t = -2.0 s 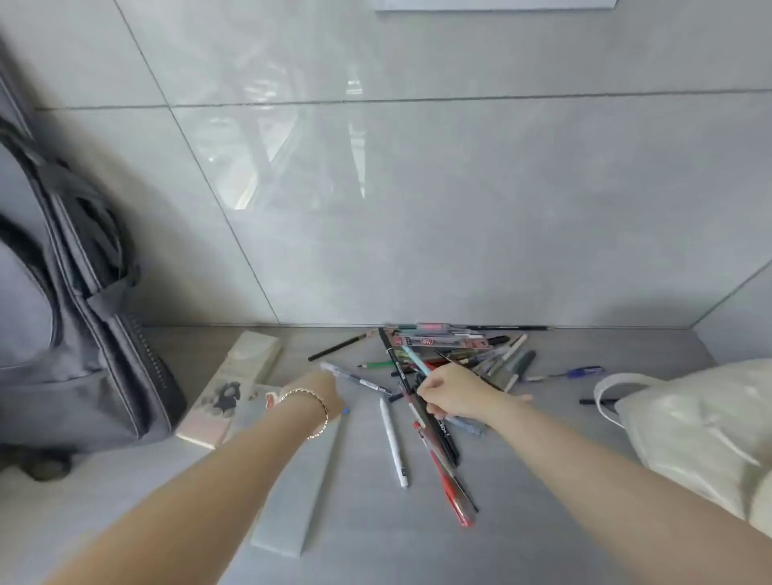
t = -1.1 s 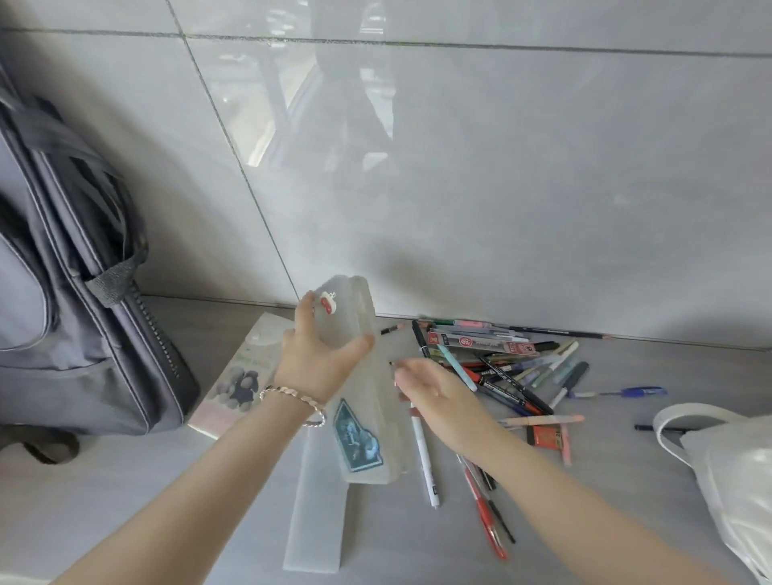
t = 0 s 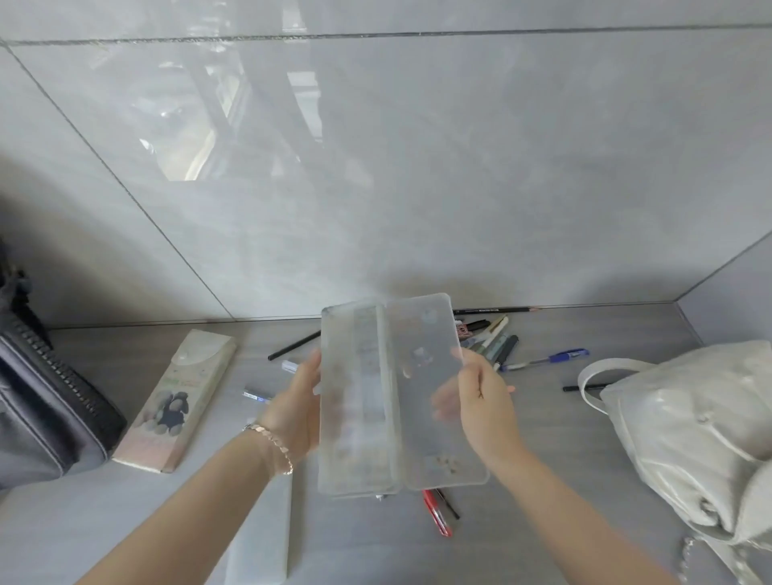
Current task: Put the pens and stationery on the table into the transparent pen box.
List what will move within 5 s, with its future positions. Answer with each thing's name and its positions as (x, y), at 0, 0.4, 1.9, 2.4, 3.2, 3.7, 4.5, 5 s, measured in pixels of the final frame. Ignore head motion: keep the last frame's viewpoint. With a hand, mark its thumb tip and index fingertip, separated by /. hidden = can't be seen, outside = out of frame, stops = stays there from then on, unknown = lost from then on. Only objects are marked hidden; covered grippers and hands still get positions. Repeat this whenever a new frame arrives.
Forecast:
transparent pen box: (392, 396) (378, 406) (390, 423) (398, 419) (403, 397) (375, 402) (382, 423) (394, 416)
black pen with silver barrel: hidden hidden (503, 302) (386, 382) (396, 413) (364, 417) (379, 435) (401, 442)
black marker with white lettering: hidden hidden (445, 381) (428, 396) (408, 413) (376, 418) (392, 438) (411, 436)
blue gel pen: (549, 359) (549, 359) (549, 359) (549, 359) (543, 358) (457, 385) (434, 380) (425, 386)
peach pen: (478, 398) (478, 398) (478, 398) (478, 398) (478, 398) (458, 398) (401, 388) (386, 398)
left hand: (328, 349)/(359, 367) (313, 341)/(333, 379) (323, 360)/(337, 379) (334, 367)/(343, 380) (341, 345)/(355, 366) (311, 346)/(319, 359) (319, 367)/(312, 331) (357, 358)/(358, 389)
right hand: (466, 360)/(444, 345) (469, 387)/(459, 392) (460, 317)/(470, 345) (389, 412)/(386, 361) (531, 354)/(535, 359) (460, 400)/(468, 391) (413, 405)/(417, 403) (395, 410)/(408, 420)

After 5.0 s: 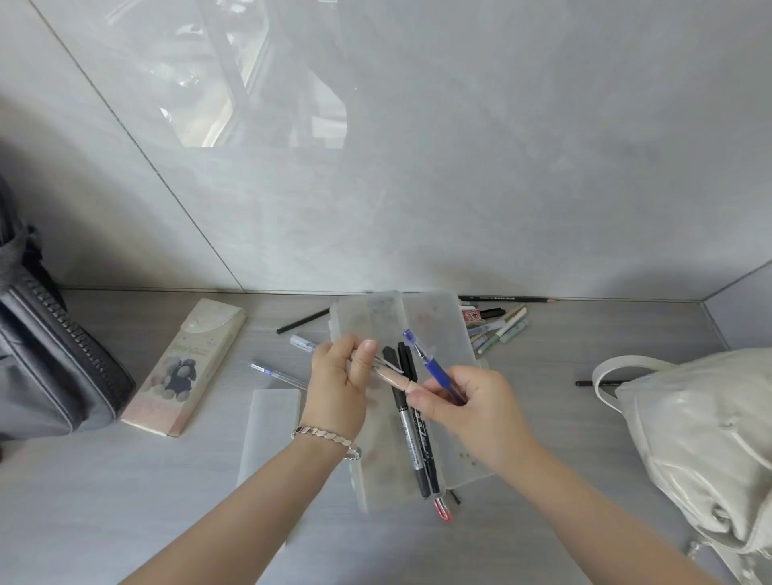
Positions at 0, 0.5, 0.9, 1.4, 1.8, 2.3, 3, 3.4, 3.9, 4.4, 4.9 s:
transparent pen box: (404, 398) (410, 390) (398, 377) (396, 377) (401, 379) (385, 371) (359, 371) (348, 382) (361, 391) (396, 405) (397, 397)
black pen with silver barrel: (408, 425) (409, 414) (404, 399) (405, 399) (403, 406) (369, 349) (366, 385) (340, 392) (358, 400) (395, 415) (390, 360)
black marker with white lettering: (419, 420) (421, 409) (416, 394) (417, 393) (414, 400) (384, 344) (376, 382) (350, 389) (369, 396) (406, 412) (405, 379)
blue gel pen: (437, 370) (452, 361) (456, 360) (456, 359) (441, 366) (397, 388) (345, 380) (320, 383) (339, 394) (372, 417) (383, 399)
peach pen: (396, 379) (406, 373) (400, 371) (401, 370) (398, 375) (380, 388) (362, 400) (334, 401) (354, 411) (388, 428) hidden
red-capped marker: hidden hidden hidden hidden hidden hidden hidden (430, 355) (478, 329) (447, 345) (415, 343)
dark blue-gray pen: hidden hidden hidden hidden hidden hidden hidden (434, 364) (470, 335) (442, 405) (405, 401)
left hand: (368, 337)/(367, 368) (356, 326)/(360, 362) (340, 316)/(342, 359) (341, 317)/(345, 358) (345, 325)/(349, 363) (320, 319)/(339, 306) (302, 315)/(303, 310) (283, 320)/(283, 318) (298, 334)/(284, 329) (330, 337)/(311, 330) (353, 336)/(361, 348)
right hand: (404, 392)/(417, 403) (425, 384)/(436, 388) (437, 378)/(440, 410) (431, 378)/(437, 394) (422, 374)/(445, 412) (375, 410)/(401, 413) (390, 350)/(391, 354) (440, 368)/(440, 348) (469, 344)/(481, 359) (435, 411)/(420, 401) (384, 386)/(393, 415)

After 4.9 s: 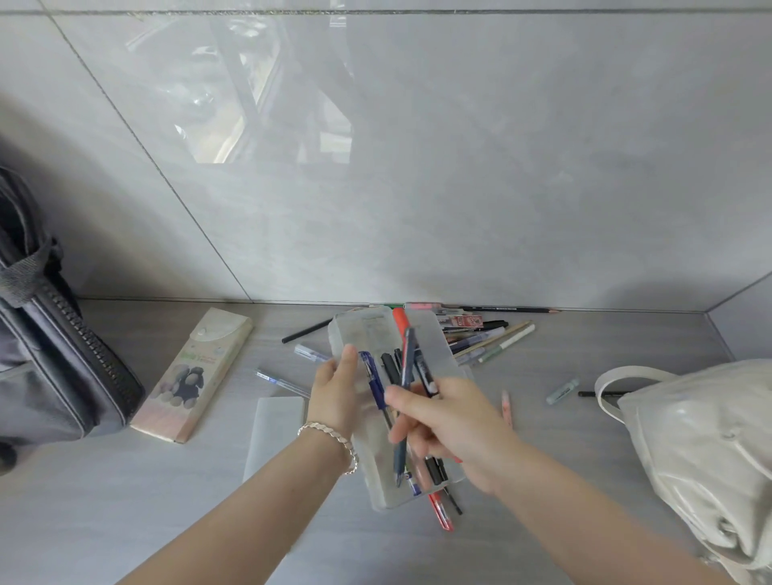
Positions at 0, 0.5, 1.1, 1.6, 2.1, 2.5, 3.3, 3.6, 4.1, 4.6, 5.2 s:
transparent pen box: (398, 404) (411, 370) (429, 366) (440, 392) (415, 386) (414, 375) (406, 392) (376, 390) (400, 409) (402, 394) (348, 411)
black pen with silver barrel: (391, 368) (392, 358) hidden hidden (394, 407) (390, 400) hidden hidden hidden hidden hidden
black marker with white lettering: (406, 386) (405, 353) hidden hidden (405, 398) (404, 390) hidden hidden hidden hidden hidden
blue gel pen: (382, 404) (362, 352) hidden hidden (361, 402) (358, 400) hidden hidden hidden hidden hidden
red-capped marker: (414, 350) (376, 378) (367, 365) (385, 364) (373, 405) (366, 403) (402, 416) (393, 417) (381, 417) (370, 418) (321, 427)
dark blue-gray pen: (404, 406) (372, 390) (381, 404) (387, 415) (352, 407) (347, 406) hidden hidden hidden hidden hidden
left hand: (355, 343)/(364, 356) (344, 338)/(354, 347) (350, 330)/(375, 334) (360, 333)/(389, 339) (350, 314)/(370, 340) (341, 311)/(386, 337) (391, 355)/(392, 355) (384, 337)/(380, 358) (392, 349)/(400, 357) (323, 333)/(345, 351) (299, 335)/(310, 366)
right hand: (384, 392)/(392, 419) (391, 409)/(380, 359) (376, 405)/(381, 350) (397, 366)/(380, 343) (475, 358)/(451, 376) (484, 355)/(458, 362) (403, 406)/(410, 386) (381, 408)/(384, 379) (402, 385)/(407, 371) (469, 357)/(442, 356) (431, 309)/(419, 295)

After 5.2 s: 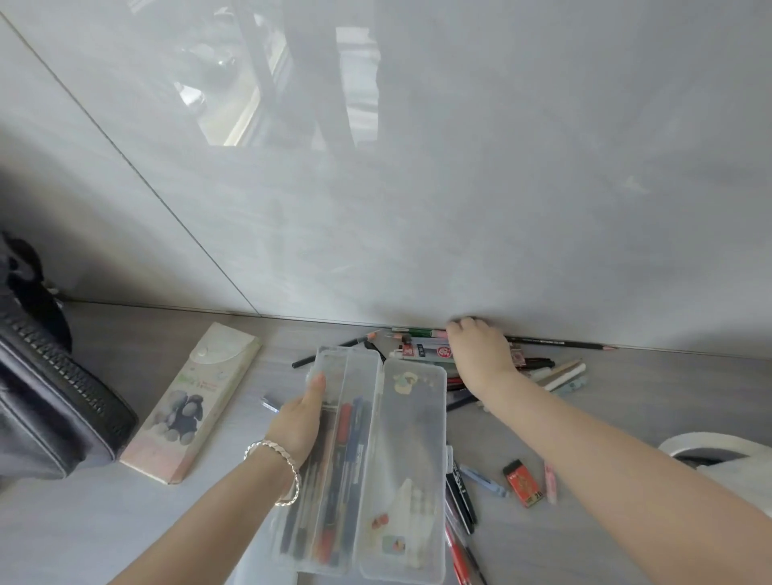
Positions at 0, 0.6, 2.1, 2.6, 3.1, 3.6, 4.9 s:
transparent pen box: (365, 464) (356, 488) (359, 488) (451, 558) (461, 565) (466, 580) (415, 536)
red-capped marker: (334, 482) (325, 510) (332, 516) hidden hidden hidden (384, 554)
pink mini highlighter: hidden hidden (450, 359) (431, 439) (490, 422) hidden (387, 427)
yellow mini highlighter: hidden hidden (449, 344) (446, 394) (443, 454) hidden (400, 430)
left hand: (312, 370)/(323, 404) (316, 392)/(330, 415) (291, 407)/(310, 429) (388, 425)/(420, 444) (405, 436)/(421, 442) (422, 441)/(439, 467) (362, 416)/(379, 449)
right hand: (465, 341)/(451, 321) (452, 365)/(449, 342) (441, 363)/(439, 325) (415, 438)/(411, 394) (479, 408)/(472, 400) (472, 414)/(455, 401) (530, 439)/(517, 408)

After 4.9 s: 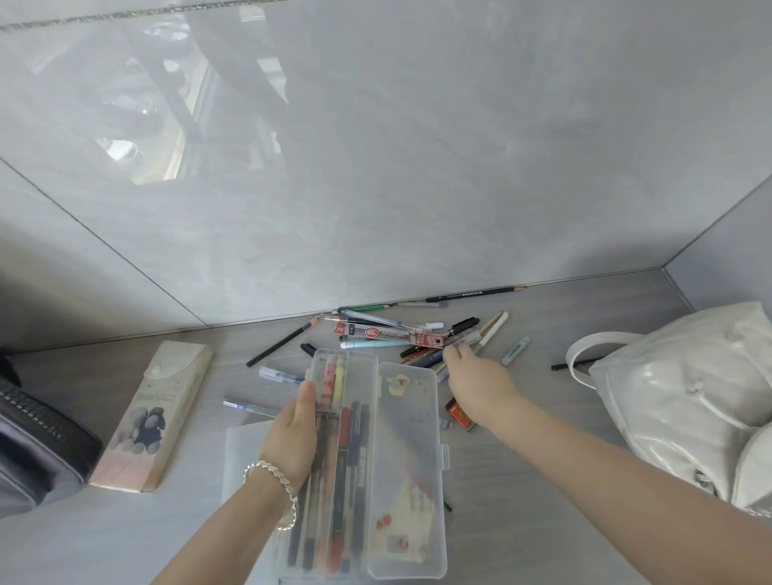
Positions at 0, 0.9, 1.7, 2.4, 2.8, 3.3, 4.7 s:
transparent pen box: (365, 464) (391, 486) (335, 395) (331, 409) (356, 400) (318, 413) (363, 388)
orange and black eraser: (460, 414) (460, 414) (460, 414) (445, 386) (323, 412) (286, 417) (343, 395)
pink mini highlighter: hidden hidden hidden (337, 470) (331, 474) (323, 479) hidden
pink mini highlighter: (328, 384) hidden (268, 353) (262, 368) (285, 372) (255, 369) (302, 353)
yellow mini highlighter: (339, 382) hidden (278, 348) (273, 364) (296, 367) (266, 365) (312, 349)
purple mini highlighter: hidden (349, 373) (255, 354) (249, 369) (273, 376) (242, 370) (291, 357)
blue mini highlighter: (427, 421) (427, 421) (427, 421) (427, 421) (427, 421) (427, 421) (386, 434)
left hand: (302, 376)/(325, 403) (323, 382)/(352, 376) (258, 362)/(278, 380) (251, 380)/(268, 387) (291, 382)/(310, 385) (243, 380)/(252, 378) (304, 361)/(318, 378)
right hand: (461, 373)/(447, 351) (345, 372)/(339, 348) (333, 430)/(329, 417) (435, 399)/(434, 362) (325, 426)/(323, 414) (428, 414)/(421, 391) (368, 431)/(397, 439)

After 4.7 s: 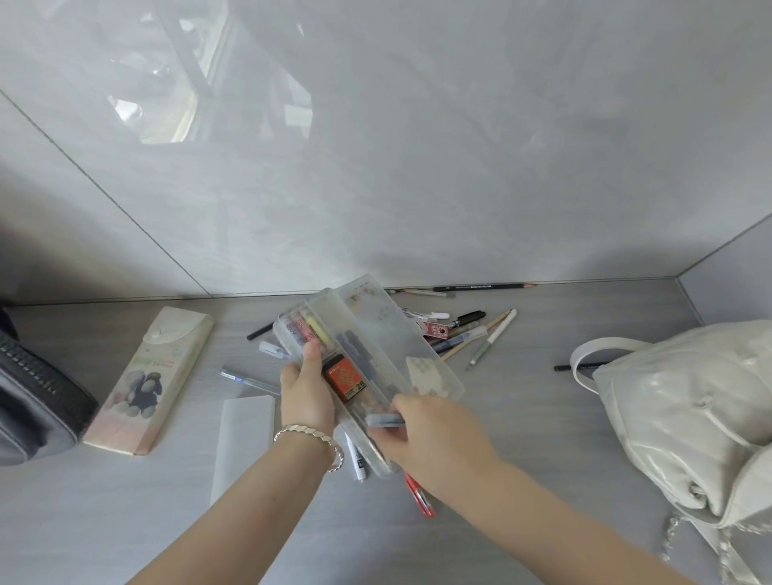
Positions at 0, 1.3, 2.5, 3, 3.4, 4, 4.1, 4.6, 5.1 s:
transparent pen box: (365, 372) (298, 385) (344, 427) (361, 429) (368, 428) (355, 426) (352, 426) (355, 435) (331, 429)
orange and black eraser: (345, 376) (257, 388) (292, 420) (312, 423) (315, 422) (308, 427) (308, 427) (311, 434) (284, 425)
red gel pen: (417, 495) (417, 495) (387, 425) (409, 476) (468, 426) (410, 403) (386, 414) (350, 464) (322, 447)
pink mini highlighter: hidden (290, 451) (322, 495) (340, 504) (346, 499) (344, 499) (344, 500) (341, 514) (314, 501)
pink mini highlighter: (306, 330) (234, 332) (280, 363) (301, 361) (303, 363) (292, 367) (290, 367) (297, 369) (268, 369)
yellow mini highlighter: (317, 328) (245, 329) (292, 361) (312, 359) (314, 361) (303, 365) (302, 365) (309, 367) (279, 366)
purple mini highlighter: (296, 334) (223, 332) (268, 361) (289, 359) (290, 360) (279, 365) (277, 365) (284, 367) (256, 367)
blue mini highlighter: (385, 420) (271, 476) (304, 506) (321, 515) (329, 512) (327, 513) (326, 513) (323, 529) (298, 513)
teal mini highlighter: hidden hidden (298, 510) (316, 513) (323, 511) (322, 514) (321, 514) (319, 529) (290, 517)
left hand: (308, 339)/(321, 357) (215, 345)/(231, 347) (267, 369)/(289, 379) (287, 369)/(312, 380) (290, 369)/(312, 378) (279, 376)/(299, 379) (279, 376)/(302, 379) (285, 378)/(311, 386) (250, 377)/(270, 385)
right hand: (369, 415)/(397, 425) (409, 420)/(412, 414) (378, 415)/(363, 422) (397, 452)/(358, 427) (435, 391)/(432, 328) (372, 405)/(361, 451) (352, 426)/(361, 463) (329, 403)/(330, 368) (434, 379)/(429, 365)

